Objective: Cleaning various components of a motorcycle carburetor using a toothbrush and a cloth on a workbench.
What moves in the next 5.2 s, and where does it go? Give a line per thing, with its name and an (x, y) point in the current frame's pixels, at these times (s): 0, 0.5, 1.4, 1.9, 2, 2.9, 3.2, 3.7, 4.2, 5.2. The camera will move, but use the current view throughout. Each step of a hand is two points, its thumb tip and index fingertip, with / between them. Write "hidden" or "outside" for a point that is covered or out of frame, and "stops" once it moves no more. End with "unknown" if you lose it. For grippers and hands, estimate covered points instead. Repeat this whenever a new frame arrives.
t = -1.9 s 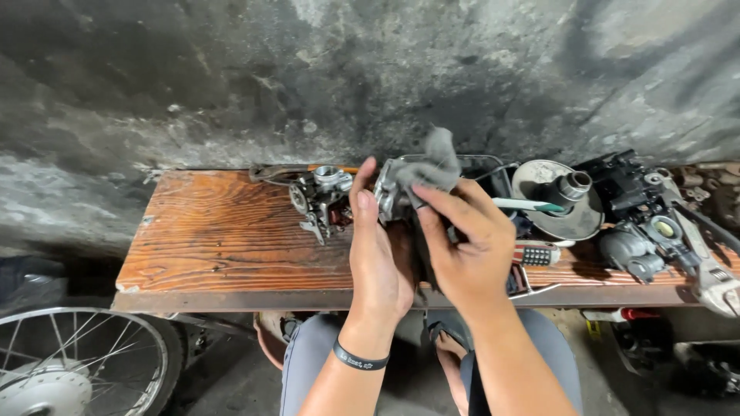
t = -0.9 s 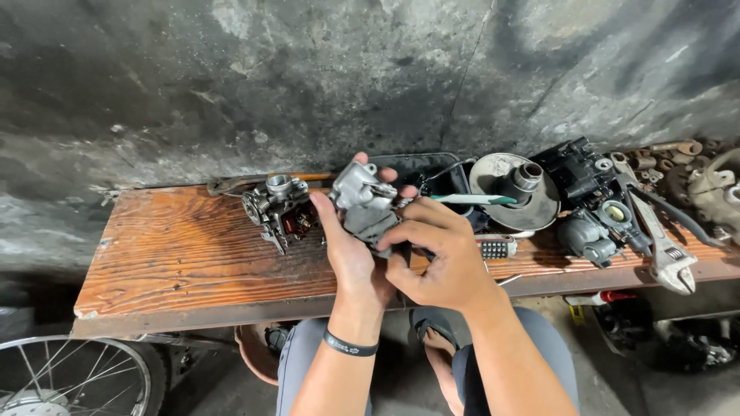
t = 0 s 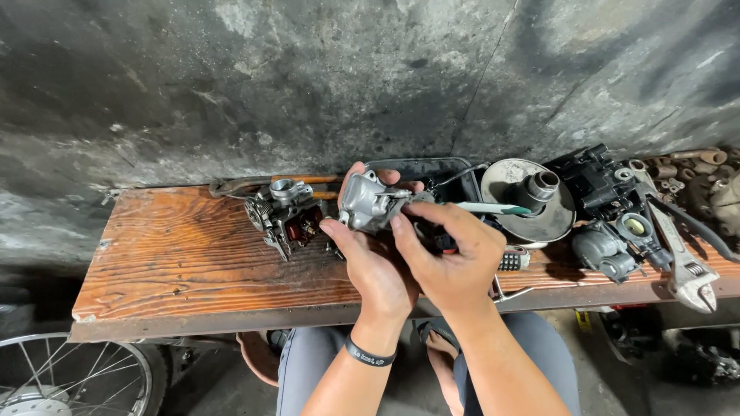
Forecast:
silver carburetor float bowl: (370, 202) (380, 205) (397, 202) (406, 204) (395, 204) (393, 196) (401, 198) (392, 200) (397, 200) (391, 199)
grey cleaning cloth: (416, 215) (432, 233) (443, 225) (458, 225) (460, 229) (430, 233) (432, 239) (427, 259) (442, 243) (443, 264)
left hand: (318, 223)/(355, 168) (330, 226)/(374, 169) (362, 212)/(394, 166) (368, 210)/(409, 168) (353, 209)/(400, 168) (373, 213)/(386, 164) (384, 219)/(396, 170) (371, 217)/(383, 164) (383, 221)/(388, 165) (399, 229)/(374, 170)
right hand: (395, 214)/(408, 210) (407, 210)/(420, 222) (429, 198)/(434, 194) (447, 207)/(442, 204) (458, 199)/(453, 197) (405, 224)/(402, 220) (400, 234)/(401, 226) (397, 256)/(402, 254) (411, 236)/(413, 225) (414, 248)/(418, 223)

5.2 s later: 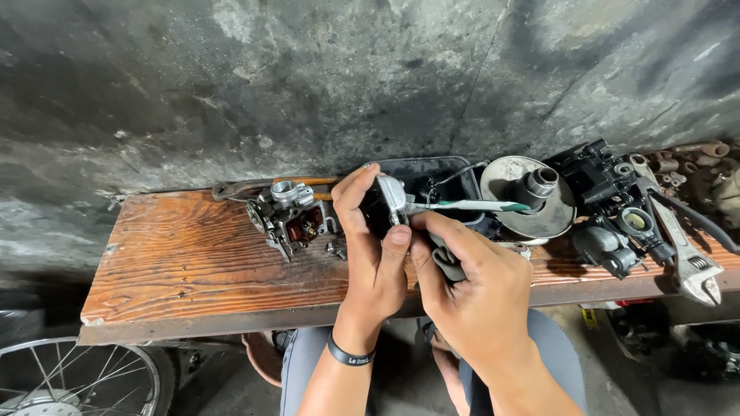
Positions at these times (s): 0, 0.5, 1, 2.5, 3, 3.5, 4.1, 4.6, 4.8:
silver carburetor float bowl: (393, 198) (386, 203) (375, 201) (414, 221) (419, 228) (416, 214) (407, 208) (378, 203) (380, 203)
grey cleaning cloth: (446, 261) (449, 252) (443, 272) (457, 311) (475, 312) (493, 294) (479, 295) (427, 222) (414, 228)
left hand: (401, 227)/(377, 168) (373, 227)/(373, 169) (357, 227)/(360, 167) (425, 248)/(415, 188) (440, 255)/(424, 194) (417, 239)/(416, 178) (398, 225)/(407, 173) (312, 211)/(380, 161) (327, 217)/(377, 162)
right hand: (417, 245)/(421, 221) (413, 245)/(417, 218) (404, 246)/(404, 224) (429, 250)/(436, 243) (437, 259)/(444, 246) (462, 245)/(469, 225) (426, 245)/(428, 233) (444, 203)/(439, 187) (417, 231)/(416, 184)

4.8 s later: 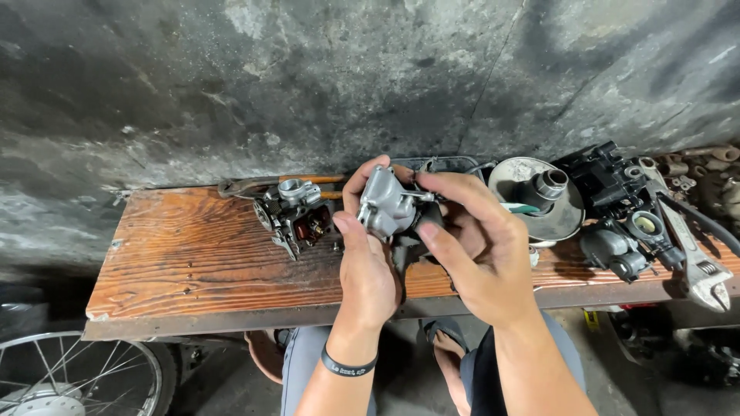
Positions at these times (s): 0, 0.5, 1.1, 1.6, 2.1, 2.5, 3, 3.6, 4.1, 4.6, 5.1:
silver carburetor float bowl: (387, 203) (468, 168) (428, 172) (326, 170) (284, 189) (277, 199) (343, 164) (345, 179) (322, 220) (324, 216) (308, 216)
grey cleaning cloth: (421, 229) (422, 204) (380, 198) (328, 229) (274, 242) (234, 208) (148, 229) (179, 221) stops
left hand: (335, 217)/(384, 163) (430, 232)/(417, 175) (391, 227)/(376, 194) (312, 239)/(298, 205) (266, 242)/(258, 246) (238, 210)/(258, 219) (153, 224)/(145, 200) (206, 215)/(155, 185) (316, 249)/(275, 183) (302, 244)/(251, 190) (299, 245)/(252, 190)
right hand: (424, 232)/(423, 185) (491, 191)/(489, 181) (456, 180)/(453, 188) (346, 173)/(356, 185) (306, 216)/(293, 173) (283, 251)/(289, 188) (355, 200)/(358, 145) (354, 217)/(359, 160) (332, 259)/(330, 188) (335, 252)/(332, 190) (339, 234)/(297, 201)

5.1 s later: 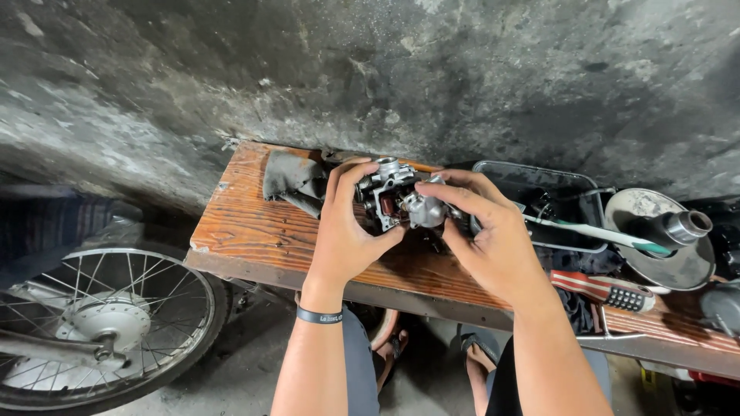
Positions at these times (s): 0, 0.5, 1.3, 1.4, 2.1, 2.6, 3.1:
silver carburetor float bowl: (425, 206) (420, 201) (412, 205) (410, 208) (399, 206) (399, 206) (393, 201)
carburetor body with red float: (387, 194) (386, 193) (383, 190) (383, 190) (383, 186) (381, 184) (382, 179)
left hand: (399, 230)/(375, 167) (402, 228)/(375, 166) (395, 233)/(373, 163) (398, 235)/(373, 163) (403, 232)/(375, 163) (405, 228)/(399, 176) (397, 224)/(388, 176)
right hand: (449, 230)/(421, 188) (415, 228)/(422, 172) (426, 231)/(419, 191) (423, 234)/(417, 193) (412, 230)/(403, 183) (414, 231)/(401, 176) (406, 222)/(405, 177)

